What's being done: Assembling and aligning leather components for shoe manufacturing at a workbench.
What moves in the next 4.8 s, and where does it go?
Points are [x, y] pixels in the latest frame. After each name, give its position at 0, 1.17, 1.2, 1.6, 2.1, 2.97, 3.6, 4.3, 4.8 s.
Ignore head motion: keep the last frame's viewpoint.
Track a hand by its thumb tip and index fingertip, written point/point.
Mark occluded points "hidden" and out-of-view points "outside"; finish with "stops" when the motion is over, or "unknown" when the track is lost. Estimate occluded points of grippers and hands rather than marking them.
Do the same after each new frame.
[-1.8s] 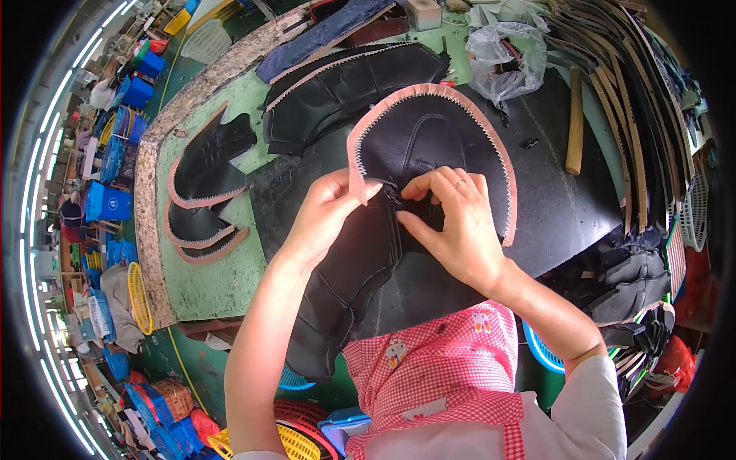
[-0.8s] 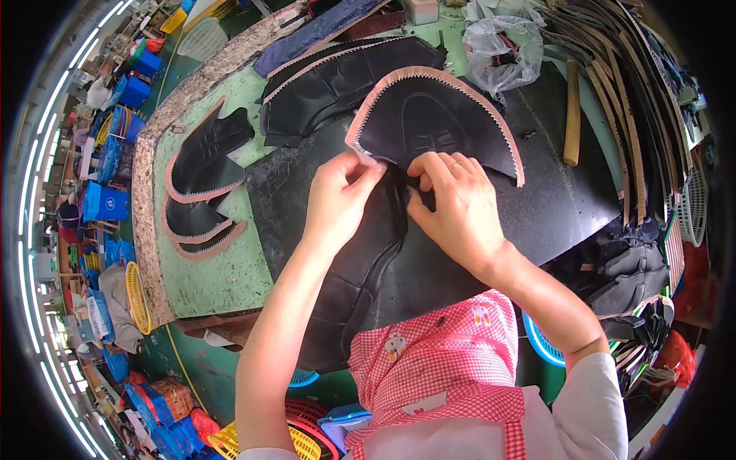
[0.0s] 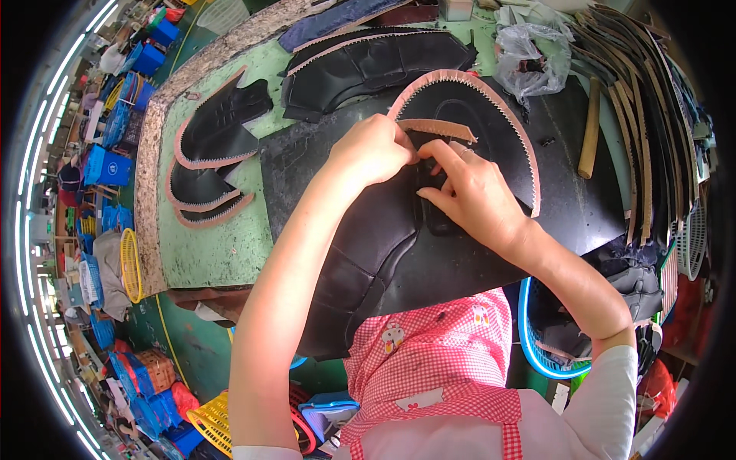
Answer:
black leather shoe vamp with pink U-shaped trim: [474, 132] [461, 117] [460, 118] [467, 115] [466, 126] [469, 120] [467, 116] [466, 128] [468, 123]
right hand: [428, 189]/[430, 162] [430, 169]/[434, 158] [430, 168]/[434, 157] [427, 167]/[430, 152] [422, 182]/[422, 170] [437, 164]/[431, 157] [426, 172]/[428, 174] [434, 179]/[437, 165] [426, 176]/[428, 155]

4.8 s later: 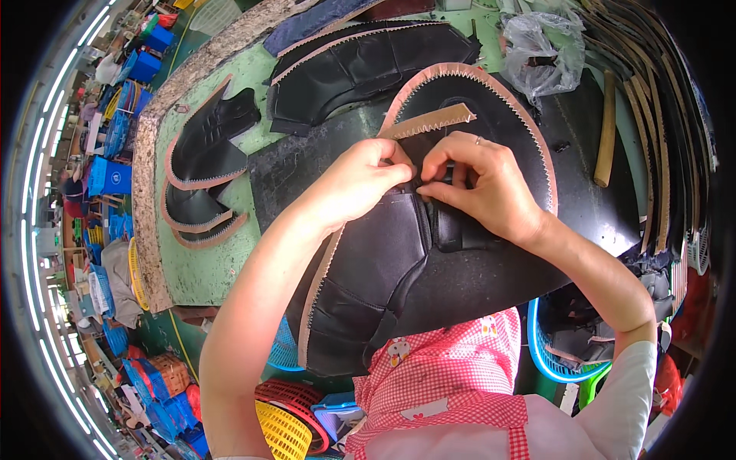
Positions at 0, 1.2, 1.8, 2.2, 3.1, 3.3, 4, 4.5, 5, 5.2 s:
black leather shoe vamp with pink U-shaped trim: [474, 129] [469, 122] [465, 110] [464, 110] [477, 123] [472, 123] [471, 122] [473, 127] [467, 124] [467, 123]
long black leather shoe quarter panel: [366, 279] [364, 276] [369, 278] [371, 280] [372, 276] [374, 272] [379, 279] [384, 285] stops
left hand: [407, 174]/[412, 175] [405, 160]/[400, 159] [405, 150]/[400, 148] [403, 152]/[397, 150] [402, 177]/[403, 168] [399, 181]/[401, 170] [397, 190]/[390, 181] [401, 193]/[402, 184] [403, 182]/[395, 185] [404, 178]/[399, 181]
right hand: [427, 192]/[429, 168] [437, 170]/[431, 160] [423, 165]/[420, 148] [418, 172]/[411, 161] [430, 191]/[431, 185] [427, 194]/[425, 188] [429, 200]/[429, 191] [427, 197]/[428, 195] [433, 210]/[434, 185] [429, 200]/[429, 176]

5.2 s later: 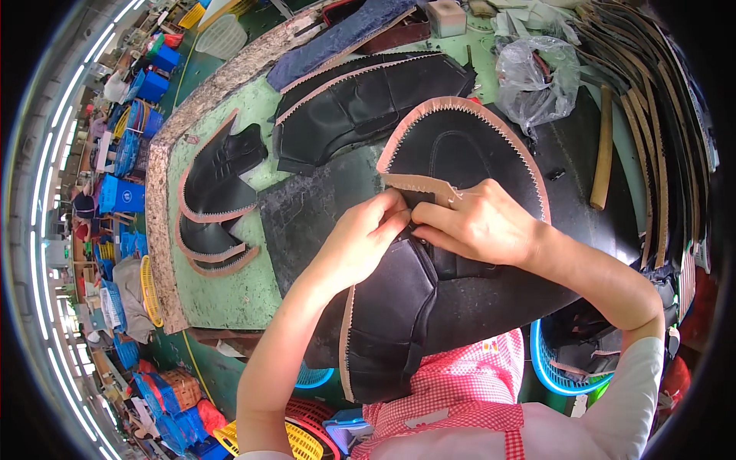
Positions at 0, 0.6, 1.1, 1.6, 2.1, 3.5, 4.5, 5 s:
black leather shoe vamp with pink U-shaped trim: [462, 159] [452, 166] [458, 209] [465, 221] [411, 174] [299, 292] [306, 302] [293, 299]
long black leather shoe quarter panel: [389, 316] [386, 318] [382, 336] [377, 341] [356, 312] [418, 244] [439, 253] [433, 247]
left hand: [404, 214]/[399, 216] [396, 220]/[403, 230] [396, 252]/[404, 253] [404, 256]/[406, 274] [355, 200]/[355, 217] [353, 343]/[363, 336] [371, 351]/[370, 352] [360, 353]/[350, 336]
right hand: [426, 236]/[426, 214] [425, 240]/[429, 225] [429, 285]/[437, 275] [424, 288]/[433, 279] [403, 241]/[420, 224] [350, 343]/[348, 330] [355, 348]/[356, 341] [349, 350]/[346, 339]

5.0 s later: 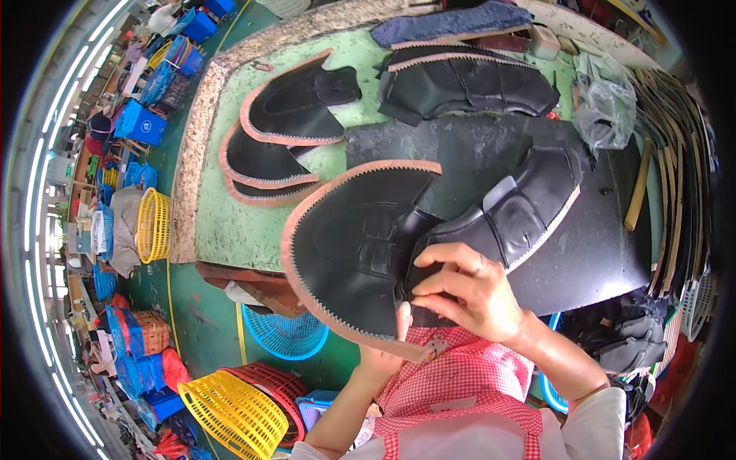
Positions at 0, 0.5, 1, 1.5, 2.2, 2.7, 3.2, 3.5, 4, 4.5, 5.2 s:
black leather shoe vamp with pink U-shaped trim: [359, 244] [369, 201] [404, 196] [406, 201] [400, 210] [399, 212] [454, 148] [454, 91] [479, 191] [515, 204] [515, 200]
long black leather shoe quarter panel: [514, 219] [528, 218] [531, 240] [529, 242] [529, 253] [528, 257] [545, 243] [517, 247] [440, 263] [436, 272] [434, 278]
left hand: [406, 318]/[401, 298] [391, 320]/[388, 301] [382, 273]/[381, 260] [388, 275]/[385, 265] [397, 283]/[403, 296] [402, 291]/[396, 308] [436, 218]/[400, 175] [411, 184]/[416, 146] [425, 181]/[420, 156] [459, 178]/[446, 168] [451, 169]/[441, 157]
right hand: [422, 304]/[424, 290] [419, 302]/[423, 292] [409, 276]/[413, 269] [412, 277]/[427, 269] [412, 271]/[419, 263] [416, 274]/[426, 267] [433, 213]/[428, 196] [436, 166]/[429, 151] [397, 133]/[401, 124] [450, 84]/[457, 78] [588, 176]/[588, 162]

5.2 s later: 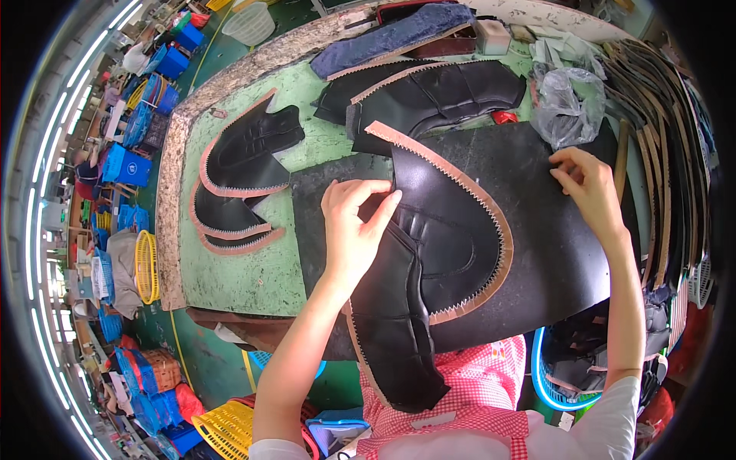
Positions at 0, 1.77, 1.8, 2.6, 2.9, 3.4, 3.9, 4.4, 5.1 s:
black leather shoe vamp with pink U-shaped trim: [446, 236] [446, 236] [446, 236] [446, 236] [446, 236] [446, 236] [433, 248] [480, 242] [499, 265]
long black leather shoe quarter panel: [391, 310] [396, 312] [395, 312] [324, 288] [381, 305] [382, 307] [356, 311] [366, 320] [369, 324]
small black zipper slider: [553, 168] hidden hidden [470, 209] [437, 213] [425, 226] hidden hidden hidden
left hand: [398, 198]/[386, 188] [380, 241]/[372, 207] [384, 237]/[375, 206] [297, 197]/[297, 193] [415, 245]/[413, 235] [416, 238]/[417, 230] [353, 219]/[353, 219] [383, 227]/[381, 200] [455, 245]/[457, 224]
right hand: [557, 176]/[555, 161] [466, 240]/[462, 224] [457, 240]/[455, 223] [473, 216]/[473, 209] [447, 210]/[444, 204] [434, 229]/[434, 221] [437, 191]/[436, 153] [509, 143]/[508, 160] [501, 224]/[476, 182]

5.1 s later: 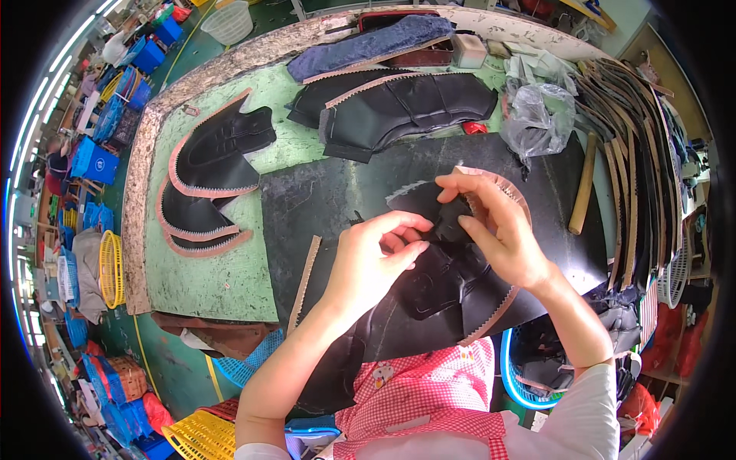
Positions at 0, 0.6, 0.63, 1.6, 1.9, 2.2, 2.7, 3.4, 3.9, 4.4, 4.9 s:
small black zipper slider: hidden [356, 219] [356, 219] [356, 219] [356, 219] [356, 219] [356, 219] [373, 227] [388, 241] [417, 234] [425, 232]
left hand: [424, 249]/[426, 228] [421, 238]/[419, 231] [421, 236]/[419, 229] [424, 253]/[431, 238] [426, 257]/[431, 242] [433, 258]/[435, 243] [427, 239]/[423, 233] [359, 234]/[364, 226] [368, 240]/[371, 237] [406, 244]/[405, 237] [412, 245]/[412, 237]
right hand: [470, 228]/[446, 187] [447, 241]/[438, 205] [443, 243]/[437, 213] [437, 252]/[456, 234] [439, 255]/[460, 240] [442, 257]/[462, 244] [433, 250]/[440, 232] [424, 255]/[428, 239] [421, 255]/[424, 239] [422, 254]/[425, 238] [427, 251]/[429, 238]

